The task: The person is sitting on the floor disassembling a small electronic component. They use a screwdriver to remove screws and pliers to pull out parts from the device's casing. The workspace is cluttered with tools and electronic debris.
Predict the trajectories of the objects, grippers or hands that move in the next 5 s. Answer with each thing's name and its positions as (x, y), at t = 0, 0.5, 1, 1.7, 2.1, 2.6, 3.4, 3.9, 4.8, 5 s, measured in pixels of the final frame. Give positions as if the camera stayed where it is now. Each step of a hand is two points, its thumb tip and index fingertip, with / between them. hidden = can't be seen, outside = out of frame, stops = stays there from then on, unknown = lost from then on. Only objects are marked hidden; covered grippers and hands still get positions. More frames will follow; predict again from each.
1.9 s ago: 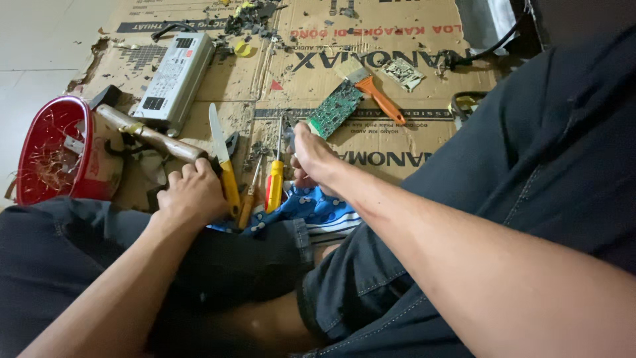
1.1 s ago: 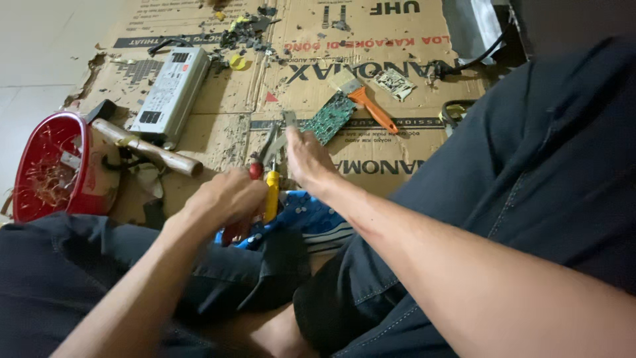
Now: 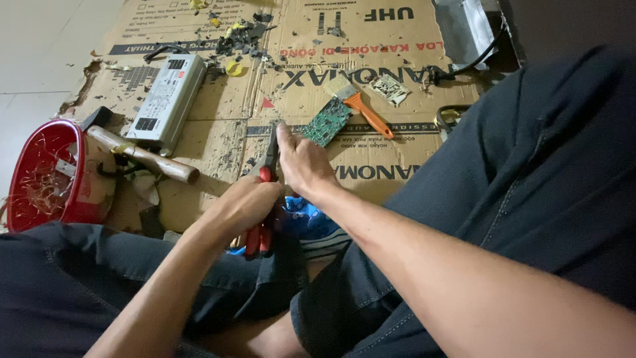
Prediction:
red-handled pliers: (266, 184) (267, 187) (244, 195) (253, 191) (246, 201) (242, 202) (220, 187) (214, 179) (199, 196) (195, 201)
small metal electronic component: (281, 129) (281, 137) (274, 139) (278, 130) (274, 135) (277, 138) (289, 150) (284, 151) (288, 160) (295, 160)
yellow-handled knife: hidden hidden (241, 182) (241, 182) (241, 182) (241, 182) (241, 182) (241, 182) (223, 177) (237, 180)
left hand: (286, 195)/(285, 209) (286, 198)/(283, 209) (272, 205)/(277, 211) (286, 202)/(294, 208) (286, 204)/(287, 220) (290, 183)/(287, 212) (264, 174)/(262, 188) (229, 181)/(221, 182) (229, 190)/(222, 198) (241, 189)/(232, 201)
right hand: (272, 125)/(278, 156) (260, 134)/(282, 148) (280, 134)/(278, 163) (285, 120)/(286, 146) (282, 122)/(282, 149) (284, 126)/(281, 148) (276, 138)/(277, 146) (283, 148)/(262, 150) (286, 158)/(282, 155) (286, 136)/(286, 147)

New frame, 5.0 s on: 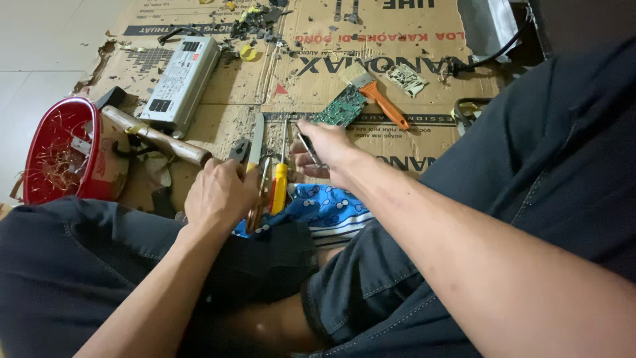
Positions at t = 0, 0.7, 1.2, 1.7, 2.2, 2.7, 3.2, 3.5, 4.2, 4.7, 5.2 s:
yellow and red screwdriver: (281, 170) (241, 165) (252, 186) (252, 188) (249, 187) (258, 182) (264, 182) (262, 181) (264, 193) (269, 188) (261, 187)
small metal electronic component: (309, 148) (309, 155) (309, 158) (309, 158) (303, 151) (309, 138) (307, 138) (303, 130) (303, 125) (307, 122) (311, 119)
left hand: (254, 174)/(244, 186) (238, 178)/(233, 189) (255, 197)/(244, 182) (252, 201)/(243, 188) (250, 199)/(240, 200) (246, 177)/(266, 194) (272, 189)/(260, 196) (256, 175)/(271, 186) (266, 182)/(274, 200) (273, 181)/(274, 208) (270, 199)/(252, 192)
right hand: (301, 122)/(300, 134) (317, 133)/(313, 143) (297, 134)/(300, 149) (311, 133)/(308, 145) (301, 133)/(302, 147) (304, 124)/(303, 141) (309, 126)/(306, 141) (297, 112)/(299, 127) (295, 121)/(303, 134) (303, 122)/(306, 132) (307, 121)/(309, 129)

